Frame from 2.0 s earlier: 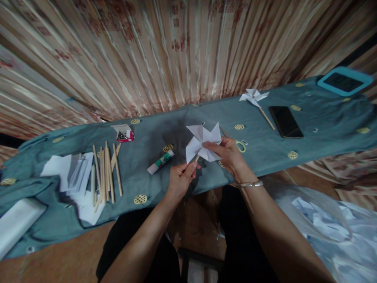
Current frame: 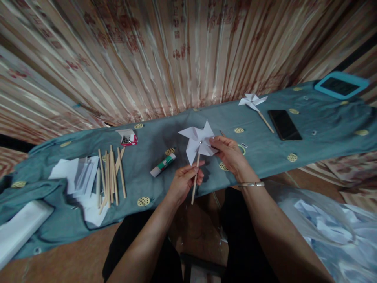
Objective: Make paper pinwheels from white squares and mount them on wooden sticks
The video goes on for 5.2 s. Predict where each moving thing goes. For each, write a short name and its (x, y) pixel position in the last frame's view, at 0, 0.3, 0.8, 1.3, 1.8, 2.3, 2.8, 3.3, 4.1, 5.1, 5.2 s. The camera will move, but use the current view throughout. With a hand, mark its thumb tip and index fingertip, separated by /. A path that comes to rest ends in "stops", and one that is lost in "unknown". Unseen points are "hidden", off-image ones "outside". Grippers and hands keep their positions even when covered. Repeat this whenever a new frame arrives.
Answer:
white paper pinwheel on wooden stick: (199, 144) (200, 144) (201, 145) (203, 147) (205, 147) (206, 146) (209, 146) (206, 151) (200, 161) (205, 174) (205, 175)
left hand: (203, 167)/(205, 163) (204, 168)/(202, 164) (204, 167)/(201, 166) (203, 165)/(207, 169) (203, 166)/(205, 170) (202, 165)/(203, 169) (198, 164)/(202, 172) (200, 168)/(202, 173) (205, 182)/(205, 181) (206, 196)/(212, 198) (206, 196)/(212, 197)
right hand: (209, 141)/(211, 144) (206, 143)/(214, 148) (207, 143)/(209, 145) (206, 147)/(207, 144) (207, 148)/(206, 144) (206, 145)/(207, 143) (209, 144)/(211, 143) (207, 150)/(208, 147) (218, 151)/(217, 149) (209, 172)/(207, 176) (209, 172)/(207, 176)

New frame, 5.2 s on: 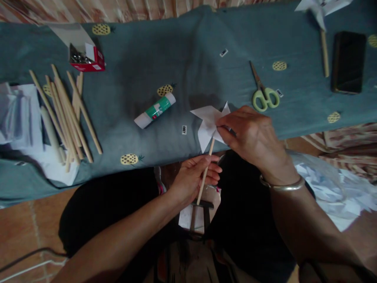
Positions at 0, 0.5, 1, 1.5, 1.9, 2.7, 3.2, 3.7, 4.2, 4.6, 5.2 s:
white paper pinwheel on wooden stick: (213, 130) (210, 129) (209, 129) (210, 130) (210, 128) (209, 127) (211, 128) (219, 123) (226, 111) (227, 104) (226, 94)
left hand: (210, 156)/(220, 159) (211, 154)/(219, 160) (211, 155)/(220, 161) (211, 154)/(219, 161) (210, 155)/(218, 162) (209, 155)/(217, 161) (209, 154)/(218, 161) (212, 151)/(220, 161) (218, 143)/(223, 151) (219, 139)/(222, 146) (220, 130)/(222, 141)
right hand: (221, 127)/(216, 132) (216, 128)/(212, 131) (217, 129)/(213, 138) (217, 131)/(209, 137) (220, 130)/(213, 136) (216, 130)/(210, 134) (219, 131)/(214, 126) (252, 93)/(252, 81) (247, 101)/(247, 115) (244, 106)/(244, 120) (228, 120)/(223, 121)

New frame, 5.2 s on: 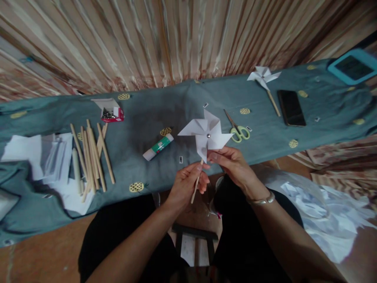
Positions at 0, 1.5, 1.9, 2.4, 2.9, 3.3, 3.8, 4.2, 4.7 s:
white paper pinwheel on wooden stick: (207, 138) (217, 114) (216, 108) (216, 105) (214, 107) (217, 109) (214, 108) stops
left hand: (206, 162)/(210, 168) (203, 152)/(196, 152) (199, 150)/(195, 149) stops
right hand: (210, 156)/(208, 155) (242, 112)/(239, 117) (235, 118)/(234, 120) (225, 126)/(225, 126) (248, 107)/(228, 115) (240, 112)/(234, 114) (227, 124)/(227, 125) (219, 129)/(218, 131) (234, 118)/(230, 109)

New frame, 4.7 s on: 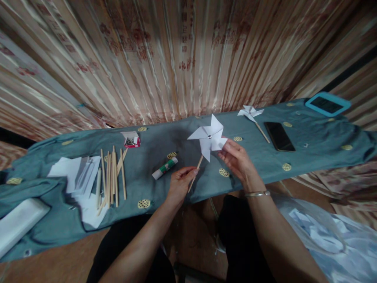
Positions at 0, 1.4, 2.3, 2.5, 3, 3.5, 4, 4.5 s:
white paper pinwheel on wooden stick: (209, 139) (207, 138) (210, 139) (212, 141) (209, 137) (209, 137) (211, 138) (218, 138)
left hand: (201, 169)/(198, 169) (200, 169)/(197, 168) (203, 170)/(199, 170) (203, 171)/(200, 171) (202, 169)/(199, 169) (202, 168)/(199, 168) (203, 169)/(200, 168) (210, 170)/(205, 169)
right hand: (223, 145)/(221, 139) (217, 149)/(215, 152) (236, 139)/(233, 139) (232, 140)/(231, 140) (224, 147)/(225, 148) (218, 153)/(218, 153) (212, 155)/(211, 156) (238, 142)/(231, 143)

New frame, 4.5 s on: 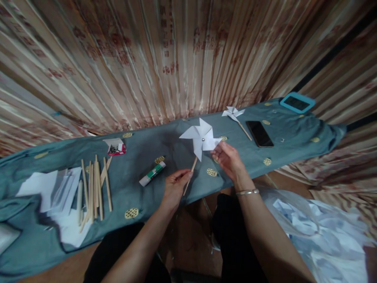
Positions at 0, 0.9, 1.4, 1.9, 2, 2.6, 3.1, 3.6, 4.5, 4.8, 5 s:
right hand: (220, 143)/(215, 144) (219, 143)/(220, 143) (215, 146)/(217, 146) (211, 149)/(214, 149) (210, 149)/(212, 150) (204, 153)/(206, 154) (203, 155)/(203, 156) (214, 143)/(214, 143) (205, 153)/(206, 155) (201, 156)/(202, 158) (200, 157)/(201, 159)

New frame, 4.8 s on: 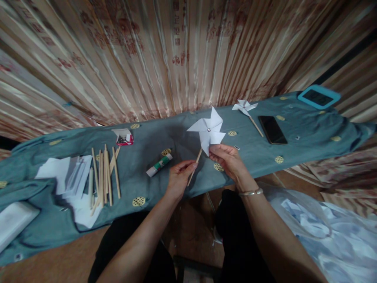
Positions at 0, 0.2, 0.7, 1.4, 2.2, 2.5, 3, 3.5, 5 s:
white paper pinwheel on wooden stick: (208, 132) (211, 130) (219, 122) (239, 86) (240, 106) (240, 107) (237, 108) (233, 109) (233, 109)
left hand: (200, 164)/(197, 163) (203, 163)/(199, 163) (210, 159)/(207, 159) (213, 159)/(208, 156) (215, 166)/(210, 163) (216, 166)/(211, 163) (215, 166)/(211, 164) (211, 173)/(210, 169) (71, 243)/(79, 254)
right hand: (210, 149)/(210, 151) (209, 150)/(209, 152) (208, 154)/(208, 154) (229, 125)/(230, 128) (245, 121)/(249, 120) (244, 121)/(248, 120) unknown

